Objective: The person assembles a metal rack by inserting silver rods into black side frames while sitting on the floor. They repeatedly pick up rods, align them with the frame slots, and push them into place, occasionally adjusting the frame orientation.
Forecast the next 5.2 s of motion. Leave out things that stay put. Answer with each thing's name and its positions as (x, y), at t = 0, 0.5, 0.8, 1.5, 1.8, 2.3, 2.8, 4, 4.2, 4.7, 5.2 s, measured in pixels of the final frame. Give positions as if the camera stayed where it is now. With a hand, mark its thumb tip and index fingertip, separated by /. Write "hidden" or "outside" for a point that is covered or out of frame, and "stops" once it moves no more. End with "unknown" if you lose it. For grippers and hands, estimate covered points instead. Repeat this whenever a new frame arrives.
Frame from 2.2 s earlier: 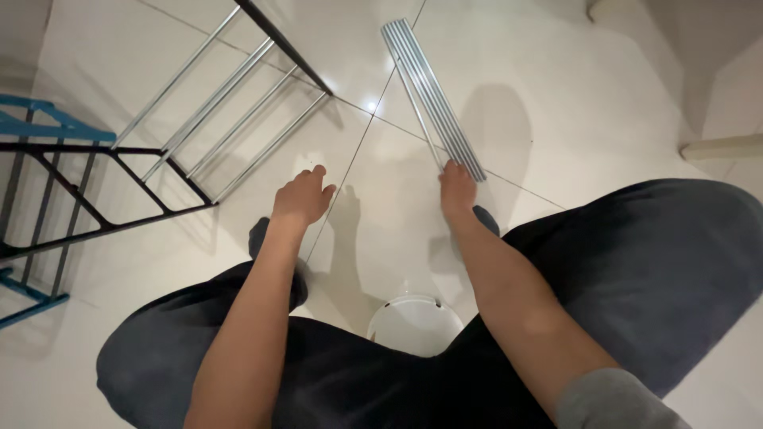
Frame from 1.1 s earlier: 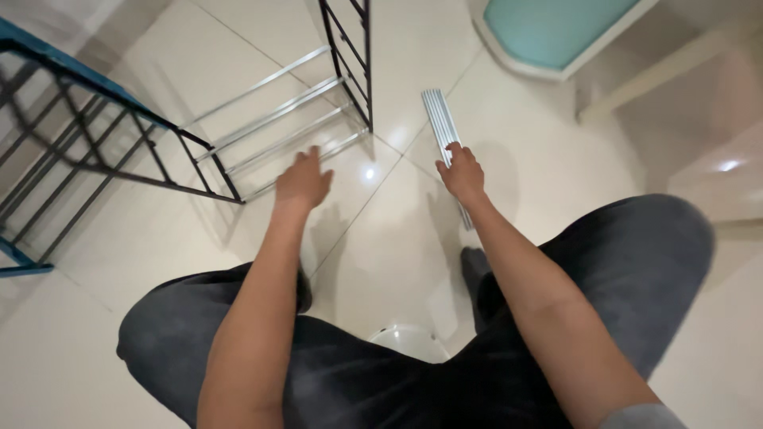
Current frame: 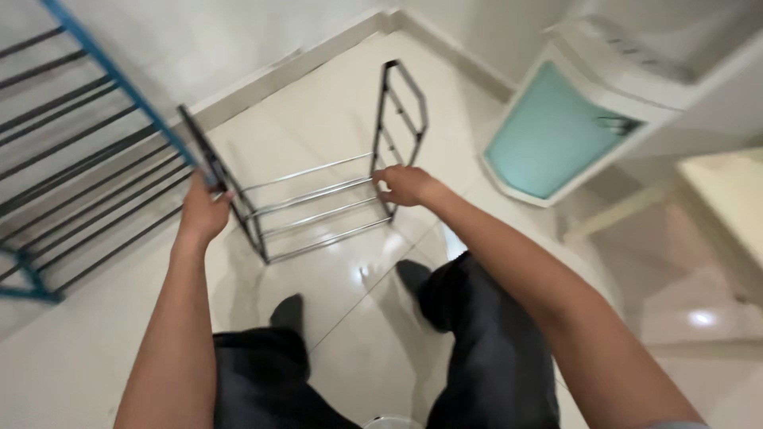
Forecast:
black-framed rack with silver rods: (312, 185) (321, 177) (329, 171) (334, 166) (314, 163) (319, 172) (333, 169) (301, 181) (306, 181) (304, 195) (301, 201)
silver metal rod: (314, 197) (334, 189) hidden hidden hidden hidden hidden (322, 208) (334, 209) (330, 216) (310, 205)
silver metal rod: (306, 172) (310, 171) (316, 165) (308, 173) (286, 174) hidden hidden (309, 176) (319, 177) (313, 188) (301, 205)
left hand: (228, 192)/(201, 164) (254, 167)/(250, 170) (258, 145)/(259, 150) (235, 172)/(202, 150) (265, 207)/(250, 190) (291, 203)/(283, 200) (350, 203)/(334, 196) (308, 233)/(305, 209) (319, 231)/(320, 205) (348, 206)/(338, 214) (338, 186)/(328, 190)
right hand: (379, 200)/(374, 184) (329, 212)/(326, 197) (311, 233)/(303, 214) (314, 179)/(305, 164) (335, 167)/(322, 156) (361, 140)/(357, 118) (318, 165)/(329, 136) (359, 151)/(342, 120) (367, 147)/(348, 118) (385, 124)/(367, 96) (337, 161)/(325, 150)

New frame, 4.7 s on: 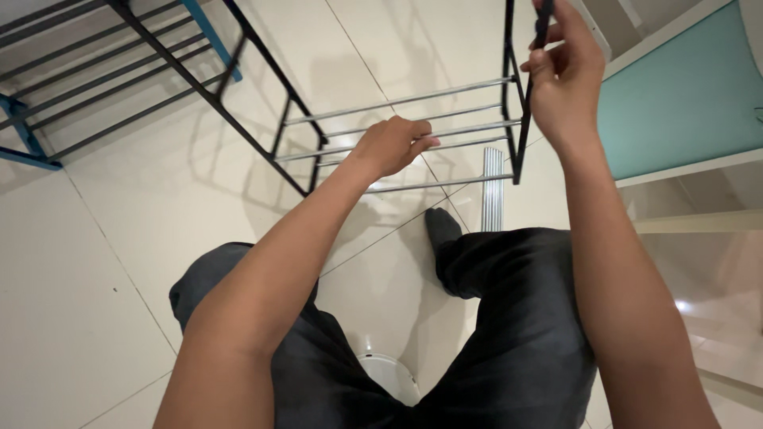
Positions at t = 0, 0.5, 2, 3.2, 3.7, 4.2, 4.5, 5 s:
black-framed rack with silver rods: (387, 107) (378, 112) (454, 100) (450, 87) (414, 78) (433, 87) stops
silver metal rod: (399, 139) (378, 118) (460, 106) (467, 99) (426, 111) (439, 115) (443, 113) (447, 111)
silver metal rod: (399, 101) (375, 117) (448, 86) (468, 54) (391, 59) (433, 60) (437, 63) (438, 71)
left hand: (436, 141)/(419, 145) (435, 112)/(420, 111) outside/(357, 3) (357, 3)/(345, 31) (397, 44)/(376, 59) (392, 32)/(372, 51) (383, 21)/(366, 50) (377, 16)/(354, 55)
right hand: (540, 52)/(544, 1) (462, 84)/(456, 62) (398, 94)/(405, 77) (377, 79)/(375, 78) (389, 92)/(378, 98) (367, 93)/(373, 105) (365, 87)/(371, 96) (355, 82)/(375, 107)

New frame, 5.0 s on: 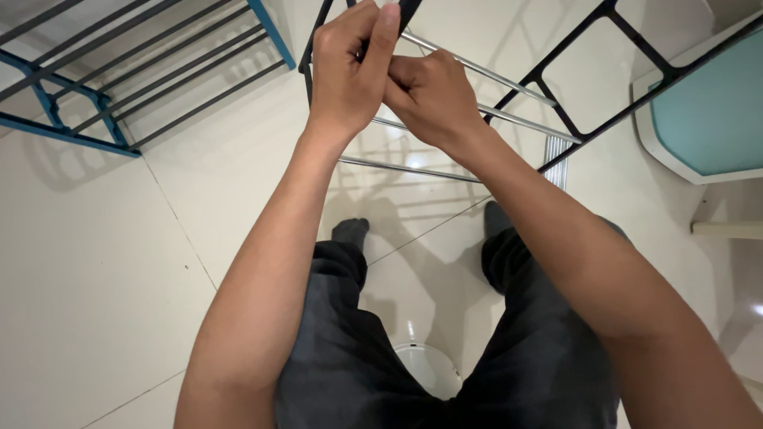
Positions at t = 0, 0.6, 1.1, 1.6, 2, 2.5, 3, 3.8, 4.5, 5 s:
black-framed rack with silver rods: (459, 77) (435, 78) (385, 66) (422, 53) (437, 41) (446, 43) (461, 55) (421, 104) (407, 117) (402, 123)
silver metal rod: (469, 101) (446, 102) (407, 90) (437, 81) (439, 73) (448, 63) (456, 77) (423, 122) (417, 138) (415, 143)
silver metal rod: (459, 60) (436, 61) (388, 35) (428, 12) (420, 2) (440, 10) (465, 35) (446, 78) (434, 100) (430, 99)
left hand: (393, 7)/(372, 47) (385, 10)/(359, 53) (397, 36)/(361, 52) (324, 17)/(298, 47) (321, 19)/(301, 57) (282, 6)/(277, 15) (316, 56)/(314, 61) (443, 123)/(438, 97) (470, 105)/(477, 102) (479, 107)/(478, 97)
right hand: (375, 74)/(396, 99) (369, 81)/(390, 97) (387, 113)/(382, 64) (613, 29)/(613, 46) (596, 47)/(595, 45) (629, 28)/(609, 30) (629, 33)/(606, 38) (543, 46)/(534, 56) (500, 69)/(505, 67) (502, 68)/(505, 73)

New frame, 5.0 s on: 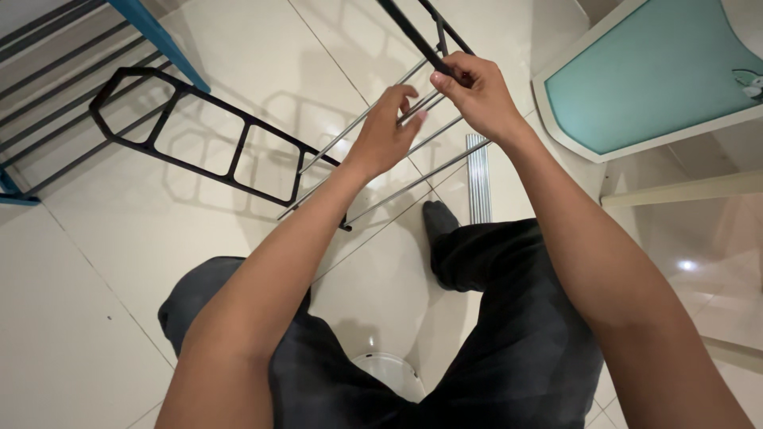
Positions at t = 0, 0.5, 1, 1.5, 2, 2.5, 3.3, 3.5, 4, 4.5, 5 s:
black-framed rack with silver rods: (346, 137) (333, 140) (325, 148) (354, 136) (359, 144) (348, 139) (343, 120) (338, 113) (346, 134) stops
silver metal rod: (361, 155) (347, 164) (335, 175) (283, 173) (128, 209) (158, 175) (208, 177) (193, 185) (349, 157) (412, 170) (452, 194)
silver metal rod: (370, 111) (354, 115) (345, 124) (377, 114) (383, 126) (359, 147) (344, 126) (342, 122) (345, 132) stops
left hand: (417, 114)/(415, 105) (400, 111)/(403, 125) (404, 118)/(395, 125) (331, 104)/(316, 119) (116, 143)/(43, 136) (156, 111)/(157, 116) (223, 118)/(212, 114) (179, 109)/(155, 114) (325, 88)/(311, 96) (411, 128)/(397, 114) (449, 174)/(439, 160)
right hand: (433, 75)/(437, 79) (424, 79)/(429, 86) (420, 89)/(422, 92) (452, 79)/(452, 84) (480, 84)/(478, 78) (472, 104)/(471, 95) (454, 128)/(461, 111) (450, 133)/(470, 103) (423, 244)/(412, 218) (430, 277)/(426, 273) (482, 273)/(480, 266)

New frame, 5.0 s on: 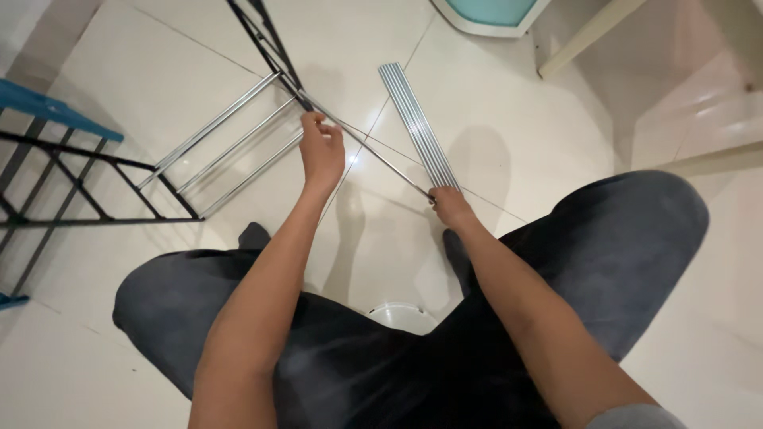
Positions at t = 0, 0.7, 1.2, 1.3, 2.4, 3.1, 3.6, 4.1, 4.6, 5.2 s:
black-framed rack with silver rods: (203, 137) (203, 137) (203, 137) (203, 137) (203, 137) (203, 137) (203, 137) (243, 99) (260, 38) (252, 23)
silver metal rod: (364, 143) (428, 121) (423, 115) (424, 116) (411, 107) hidden hidden hidden hidden hidden
silver metal rod: (209, 131) (209, 131) (209, 131) (209, 131) (209, 131) (209, 131) (209, 131) (249, 115) (227, 97) hidden
left hand: (337, 126)/(321, 115) (374, 172)/(362, 149) (357, 189)/(347, 173) (357, 190)/(348, 175) (338, 203)/(332, 194) (311, 201)/(301, 191) (177, 207)/(129, 217) (154, 156)/(142, 150) (192, 82)/(171, 64) (216, 73)/(199, 54)
right hand: (436, 206)/(432, 200) (467, 184)/(465, 175) (461, 182)/(465, 177) (462, 181)/(465, 177) (444, 171)/(454, 175) (424, 163)/(434, 166) (363, 133)/(370, 126) (319, 96)/(323, 88) (254, 102)/(246, 84) (214, 119)/(189, 102)

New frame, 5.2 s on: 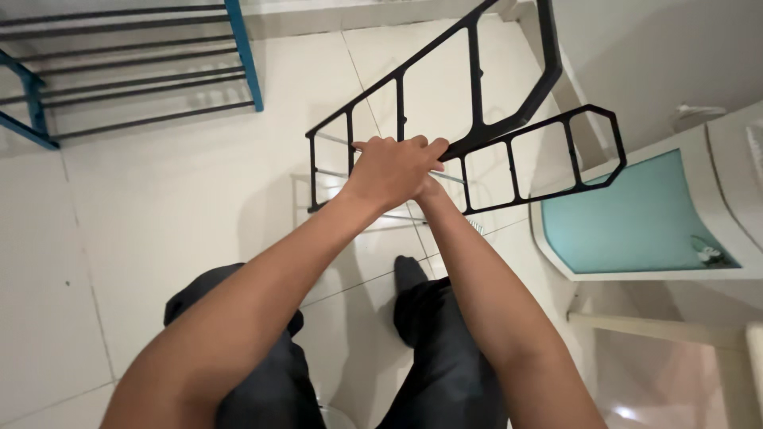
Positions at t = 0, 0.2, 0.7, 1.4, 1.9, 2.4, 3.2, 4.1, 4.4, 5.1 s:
black-framed rack with silver rods: (447, 143) (445, 148) (451, 156) (487, 229) (483, 196) (464, 166) (449, 115) (405, 116) (400, 127) (410, 135)
silver metal rod: hidden hidden hidden (419, 180) (408, 159) (405, 159) (396, 108) (412, 125) (407, 147) (399, 108)
left hand: (430, 165)/(431, 148) (425, 157)/(434, 142) (460, 169)/(449, 139) (383, 144)/(375, 134) (385, 125)/(379, 133) (372, 111)/(369, 122) (317, 71)/(328, 77) (279, 76)/(290, 85) (281, 88)/(290, 98) (270, 105)/(283, 116)
right hand: (365, 166)/(358, 144) (386, 153)/(363, 144) (358, 159)/(354, 149) (386, 133)/(386, 154) (388, 115)/(383, 132) (386, 125)/(393, 145) (450, 158)/(459, 148) (554, 157)/(534, 156) (526, 158)/(512, 165) (530, 152)/(521, 162)

